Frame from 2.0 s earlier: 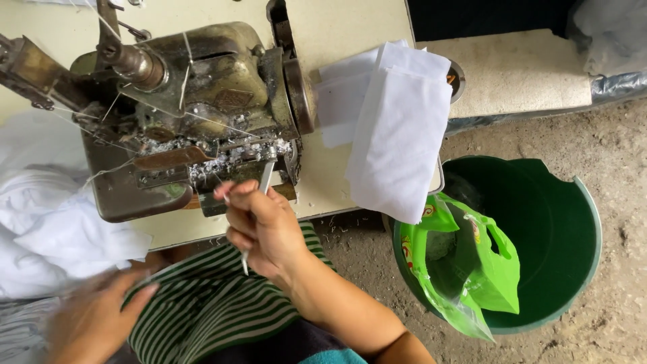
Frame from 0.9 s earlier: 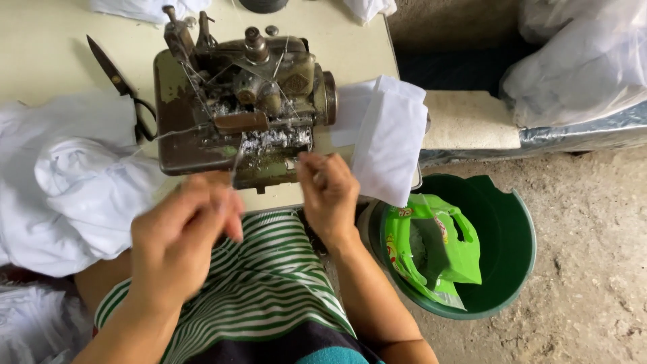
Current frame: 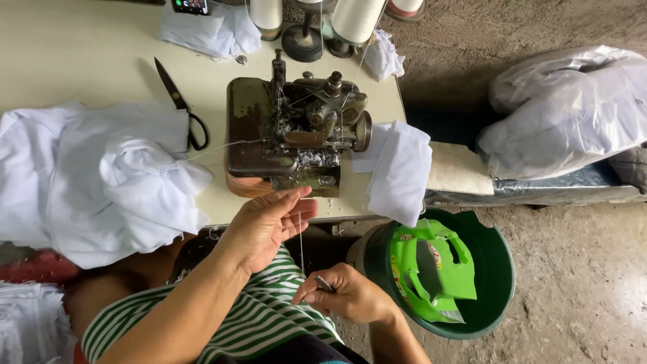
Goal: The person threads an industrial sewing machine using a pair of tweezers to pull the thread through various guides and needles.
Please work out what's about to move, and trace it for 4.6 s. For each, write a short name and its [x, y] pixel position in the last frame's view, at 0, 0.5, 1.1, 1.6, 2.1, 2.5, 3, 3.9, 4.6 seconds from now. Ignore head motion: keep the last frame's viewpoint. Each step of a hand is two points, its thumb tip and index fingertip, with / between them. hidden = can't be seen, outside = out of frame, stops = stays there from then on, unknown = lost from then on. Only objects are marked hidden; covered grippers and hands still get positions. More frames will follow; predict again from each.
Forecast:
metal tweezers: [323, 284] [397, 245] [350, 217] [347, 222] [352, 212] [372, 241] [391, 244] [383, 244] [373, 238]
white sewing thread: [301, 238] [302, 194] [287, 205] [304, 222] [261, 176] [266, 173] [262, 174] [269, 175] [268, 176]
left hand: [291, 198]/[302, 193] [318, 255]/[315, 239] [298, 281]/[292, 252] [302, 241]/[309, 195] [297, 210]/[287, 217] [297, 194]/[289, 204] [295, 195]/[288, 203] [307, 201]/[297, 211] [307, 198]/[298, 207]
right hand: [306, 295]/[299, 301] [390, 257]/[385, 259] [316, 227]/[318, 229] [314, 236]/[314, 240] [363, 207]/[335, 201] [367, 243]/[367, 240] [345, 234]/[349, 234] [345, 238]/[375, 222] [348, 234]/[360, 233]

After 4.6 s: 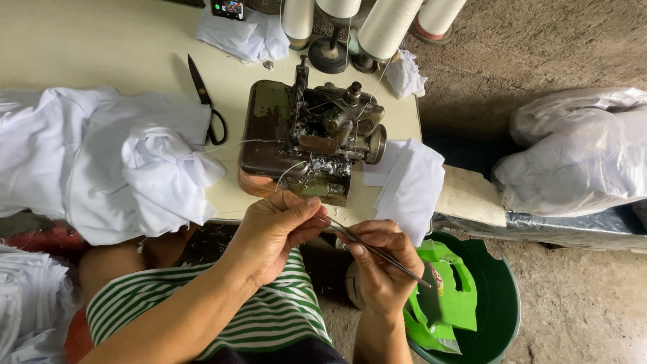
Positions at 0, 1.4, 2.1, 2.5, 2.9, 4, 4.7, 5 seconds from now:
metal tweezers: [376, 253] [375, 224] [358, 199] [354, 195] [354, 194] [354, 191] [349, 186] [347, 186]
white sewing thread: [281, 179] [281, 177] [308, 169] [314, 169] [321, 167] hidden [324, 176] [324, 174]
left hand: [315, 205]/[305, 214] [288, 177]/[325, 193] [296, 211]/[302, 197] [277, 213]/[290, 212] [288, 215]/[279, 190] [284, 178]/[256, 142] [287, 175]/[252, 142] [286, 178]/[259, 144]
right hand: [352, 245]/[364, 246] [366, 215]/[376, 221] [340, 182]/[346, 187] [338, 180]/[343, 184] [338, 179]/[346, 182] [335, 176]/[340, 180] [332, 173]/[339, 175] [330, 173]/[338, 175]

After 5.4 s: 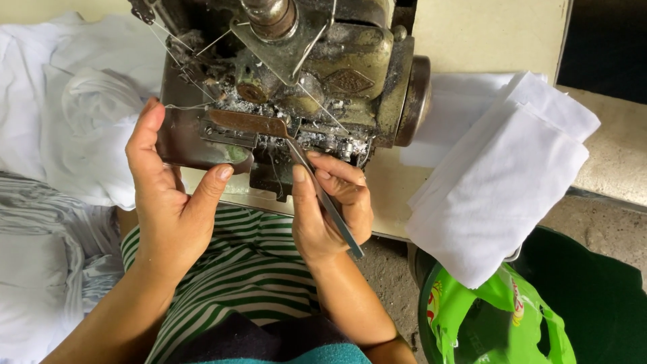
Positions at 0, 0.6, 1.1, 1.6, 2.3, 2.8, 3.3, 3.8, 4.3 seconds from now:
metal tweezers: [323, 197] [317, 203] [317, 203] [332, 192] [333, 190] [333, 189] [330, 187] [336, 189] [340, 187]
left hand: [222, 166]/[158, 112] [223, 168]/[160, 115] [223, 171]/[164, 117] [223, 170]/[164, 116] [223, 171]/[164, 117] [220, 172]/[164, 118] [220, 173]/[164, 118] [251, 219]/[240, 204] [269, 198]/[267, 171]
right hand: [297, 171]/[319, 182] [296, 180]/[315, 185] [292, 177]/[309, 184] [305, 169]/[317, 177] [303, 169]/[316, 176] [302, 164]/[312, 170] [301, 162]/[311, 167] [301, 160]/[313, 165] [309, 159]/[318, 168]

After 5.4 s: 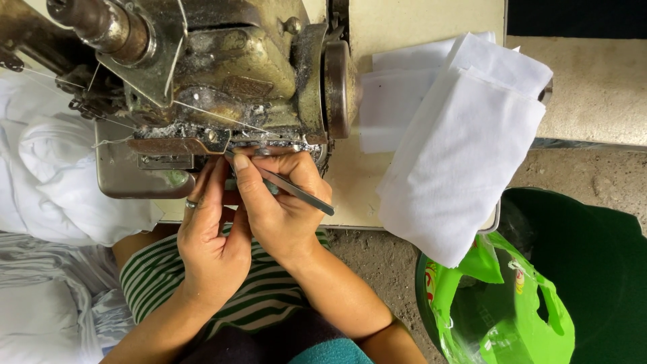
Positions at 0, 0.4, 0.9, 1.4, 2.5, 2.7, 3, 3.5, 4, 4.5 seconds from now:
left hand: [240, 199]/[219, 165] [240, 201]/[217, 168] [241, 203]/[220, 172] [243, 203]/[221, 173] [234, 196]/[214, 165] [236, 197]/[214, 165] [235, 196]/[215, 164] [231, 194]/[210, 165] [234, 192]/[208, 162] [234, 189]/[207, 159]
right hand: [242, 160]/[256, 163] [245, 163]/[258, 166] [244, 165]/[256, 172] [248, 166]/[260, 177] [245, 163]/[256, 172] [245, 163]/[257, 171] [245, 163]/[258, 169] [243, 164]/[256, 171] [239, 168]/[254, 174] [234, 161]/[254, 165]

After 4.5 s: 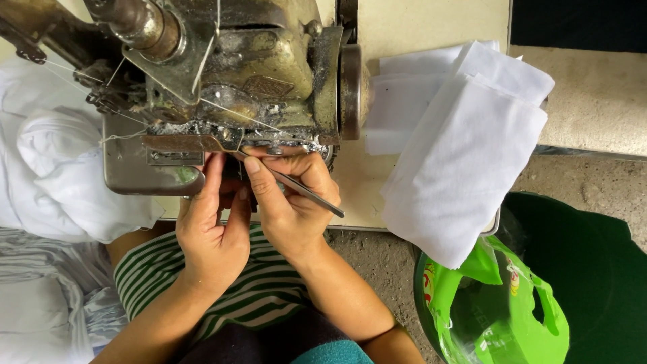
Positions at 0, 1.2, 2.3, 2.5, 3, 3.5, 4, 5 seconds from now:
metal tweezers: [290, 183] [274, 191] [318, 188] [293, 157] [289, 140] [345, 323] [303, 280] [250, 226]
white sewing thread: [240, 172] [232, 169] [232, 170] [234, 158] [251, 197] [276, 256] outside [109, 265]
left hand: [240, 188]/[215, 158] [237, 183]/[215, 152] [233, 186]/[220, 155] [226, 189]/[216, 162] [216, 192]/[214, 167] [225, 227]/[223, 196] [211, 201]/[229, 189] [85, 311]/[117, 293]
right hand: [246, 159]/[265, 164] [249, 166]/[250, 157] [286, 177]/[268, 186] [244, 153]/[247, 142] [238, 132]/[243, 143] [349, 331]/[349, 317] outside [230, 268]/[249, 222]

